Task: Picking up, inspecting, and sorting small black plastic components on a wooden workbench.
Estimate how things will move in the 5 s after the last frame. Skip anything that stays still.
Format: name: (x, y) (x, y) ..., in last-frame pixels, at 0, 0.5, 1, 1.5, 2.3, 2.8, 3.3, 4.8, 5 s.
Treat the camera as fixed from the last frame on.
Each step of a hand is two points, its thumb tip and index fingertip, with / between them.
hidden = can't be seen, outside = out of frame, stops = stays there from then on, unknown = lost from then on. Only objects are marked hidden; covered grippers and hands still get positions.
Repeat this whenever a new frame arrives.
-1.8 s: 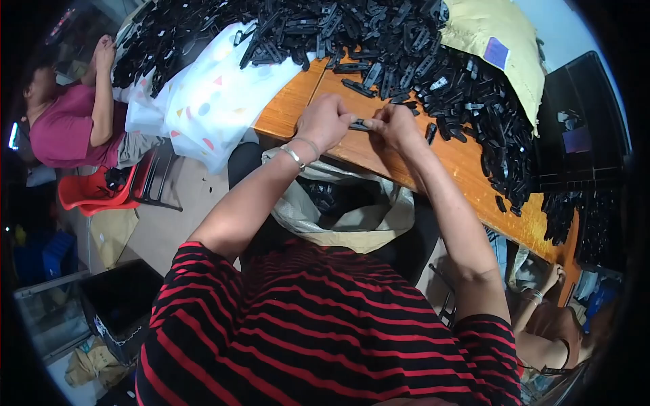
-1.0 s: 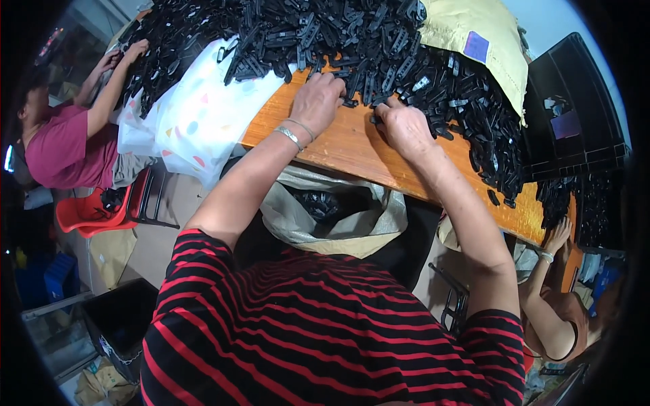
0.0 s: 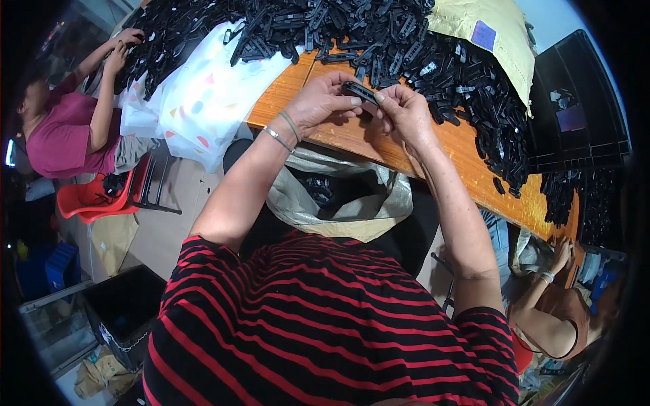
long black plastic clip: (360, 92) (363, 112) (355, 139) hidden hidden hidden hidden hidden hidden
small black plastic piece: (359, 116) (363, 116) (355, 141) hidden hidden hidden hidden hidden hidden
long black plastic clip: (358, 81) (358, 81) (358, 81) (359, 73) (370, 105) (367, 112) (368, 114) hidden hidden
small black plastic piece: (394, 95) (394, 95) (394, 95) (381, 101) (370, 109) (366, 116) (366, 118) hidden hidden
small black plastic piece: hidden hidden hidden hidden hidden hidden hidden (386, 90) (371, 99)
left hand: (357, 95)/(358, 86) (356, 102)/(350, 101) (344, 130)/(337, 124) (357, 80)/(349, 74) (366, 87)/(361, 88) (360, 100)/(352, 99) (361, 102)/(352, 101) (377, 78)/(363, 81) (365, 82)/(355, 89)
right hand: (377, 93)/(376, 100) (370, 108)/(375, 115) (357, 136)/(369, 143) (383, 107)/(388, 100) (376, 101)/(381, 111) (372, 106)/(380, 114) (370, 110)/(382, 118) (387, 95)/(395, 87) (376, 105)/(383, 101)

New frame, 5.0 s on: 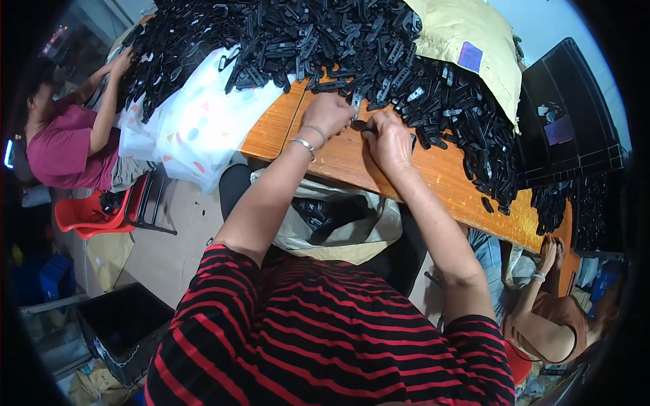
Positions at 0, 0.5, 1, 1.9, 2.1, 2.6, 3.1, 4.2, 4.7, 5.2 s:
long black plastic clip: (356, 105) (352, 109) (356, 129) hidden hidden hidden hidden hidden hidden hidden
long black plastic clip: hidden hidden hidden (329, 87) (335, 86) (351, 106) (351, 129) hidden hidden hidden
small black plastic piece: hidden hidden hidden (413, 141) (400, 133) (348, 133) (350, 134) hidden hidden hidden
small black plastic piece: hidden hidden hidden hidden hidden hidden hidden hidden (391, 109) (354, 141)
left hand: (356, 109)/(346, 116) (357, 115)/(355, 126) (348, 124)/(342, 124) (325, 131)/(322, 124) (326, 92)/(324, 81) (337, 104)/(337, 97) (347, 121)/(343, 121) (357, 95)/(360, 78) (341, 105)/(344, 95) (354, 111)/(356, 102)
right hand: (366, 132)/(373, 128) (362, 115)/(360, 110) (362, 126)/(369, 133) (405, 151)/(419, 148) (398, 141)/(406, 136) (360, 105)/(365, 105) (359, 126)/(365, 131) (369, 112)/(376, 104) (386, 119)/(388, 116) (365, 144)/(366, 138)

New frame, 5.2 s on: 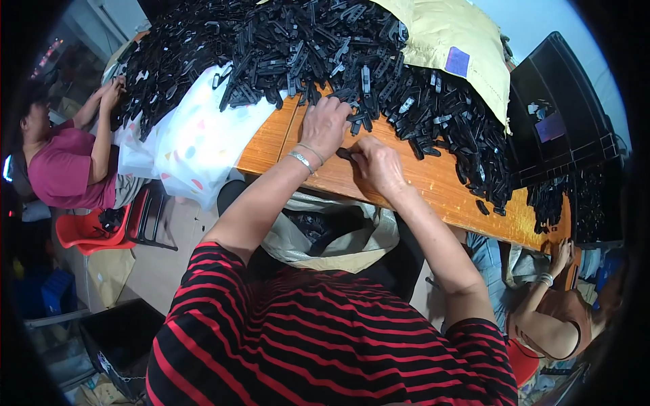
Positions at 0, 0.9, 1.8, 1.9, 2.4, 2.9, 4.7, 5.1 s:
long black plastic clip: (352, 116) (350, 148) hidden hidden hidden hidden hidden hidden
long black plastic clip: hidden hidden hidden (360, 117) (336, 137) (328, 141) (340, 175) hidden
small black plastic piece: hidden hidden hidden (418, 144) (356, 150) (346, 163) (340, 177) hidden
left hand: (345, 123)/(346, 115) (341, 146)/(338, 142) (353, 139)/(349, 130) (358, 127)/(355, 116) (334, 134)/(333, 127) (321, 140)/(327, 135) (333, 157)/(320, 154) (352, 135)/(341, 121)
right hand: (357, 155)/(358, 150) (357, 145)/(361, 151) (398, 163)/(404, 162) (416, 150)/(424, 145) (361, 155)/(368, 151) (354, 152)/(359, 148) (344, 169)/(360, 172) (406, 139)/(411, 132)

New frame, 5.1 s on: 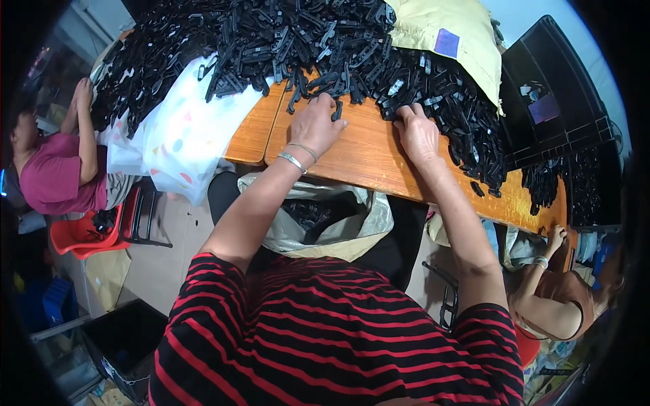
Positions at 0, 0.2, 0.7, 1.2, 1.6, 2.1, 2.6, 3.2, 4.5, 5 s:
long black plastic clip: (337, 110) (337, 111) (333, 116) (324, 118) (346, 119) (342, 133) (337, 190) hidden hidden hidden
small black plastic piece: hidden (377, 113) (362, 111) (333, 135) (336, 136) (340, 138) hidden hidden hidden hidden
long black plastic clip: hidden hidden hidden hidden hidden hidden hidden (302, 101) (337, 133) hidden
small black plastic piece: hidden hidden hidden (386, 119) (386, 119) (386, 119) (386, 119) (342, 129) (335, 137) hidden
left hand: (341, 119)/(329, 105) (334, 120)/(328, 110) (326, 125)/(322, 117) (323, 124)/(319, 124) (334, 109)/(333, 113) (332, 126)/(321, 125) (317, 152)/(310, 147) (299, 106)/(291, 102) (328, 126)/(318, 124) (330, 116)/(325, 107)
right hand: (396, 122)/(401, 114) (375, 121)/(387, 119) (361, 115)/(367, 105) (345, 134)/(348, 131) (352, 119)/(349, 120) (344, 128)/(353, 134) (350, 160)/(359, 162) (352, 124)/(353, 124) (336, 128)/(351, 136) (388, 111)/(388, 103)

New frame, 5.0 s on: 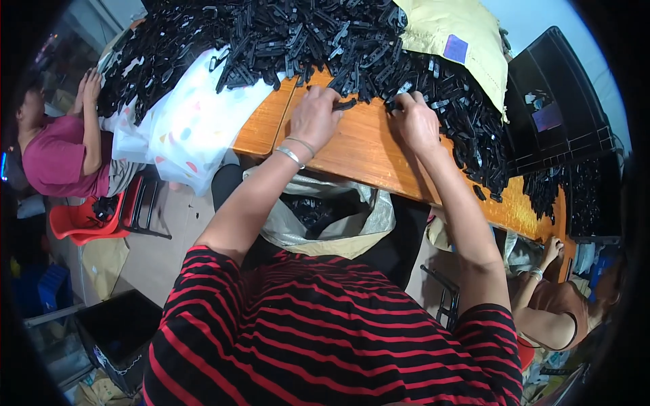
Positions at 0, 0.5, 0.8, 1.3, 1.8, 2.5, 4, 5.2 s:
long black plastic clip: (344, 105) (347, 105) (348, 106) (348, 107) (348, 105) (351, 110) (365, 131) (351, 144)
small black plastic piece: (394, 105) (353, 135) (353, 135) (353, 135) (346, 139) hidden (349, 150) (346, 149)
small black plastic piece: hidden (374, 111) (371, 124) (358, 122) stops
left hand: (339, 114)/(336, 105) (340, 111)/(334, 108) (339, 110)/(333, 107) (340, 110)/(335, 107) (338, 110)/(334, 106) (355, 117)/(352, 119) (344, 152)/(340, 145) (344, 136)/(338, 135)
right hand: (397, 112)/(397, 105) (366, 117)/(372, 109) (371, 114)/(366, 122) (363, 122)/(368, 118) (353, 147)/(359, 138) (360, 120)/(356, 111) (376, 134)/(378, 144) (359, 138)/(364, 145)

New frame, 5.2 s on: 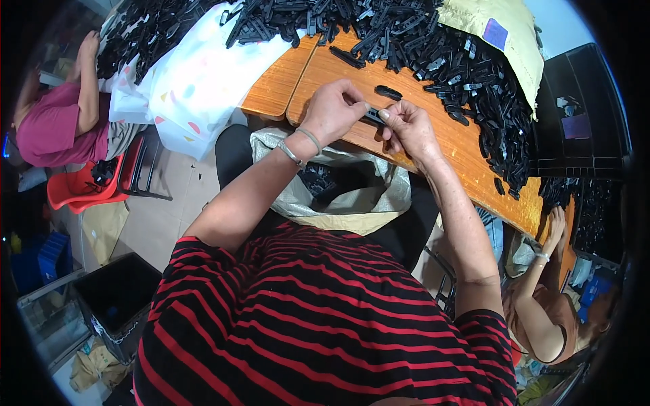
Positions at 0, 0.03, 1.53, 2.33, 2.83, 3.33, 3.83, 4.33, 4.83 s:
small black plastic piece: (388, 92) (388, 92) (371, 106) (378, 110) (378, 107) hidden hidden hidden hidden
long black plastic clip: (347, 58) (347, 58) (351, 67) (382, 105) (380, 106) hidden hidden hidden hidden
long black plastic clip: hidden hidden hidden hidden hidden hidden (360, 61) (357, 66) (380, 75)
small black plastic piece: hidden hidden hidden hidden hidden hidden (420, 101) (365, 104) hidden
left hand: (365, 105)/(358, 103) (365, 105)/(358, 104) (340, 70)/(341, 61) (372, 96)/(364, 93) (370, 98)/(358, 94) (344, 88)/(343, 76) (356, 67)/(356, 55) (345, 70)/(343, 61) (379, 79)/(376, 84)
right hand: (381, 109)/(386, 117) (380, 110)/(385, 117) (375, 115)/(382, 104) (386, 101)/(391, 109) (382, 101)/(392, 111) (450, 126)/(455, 120) (417, 108)/(427, 101) (373, 110)/(378, 107) (393, 83)/(385, 74)

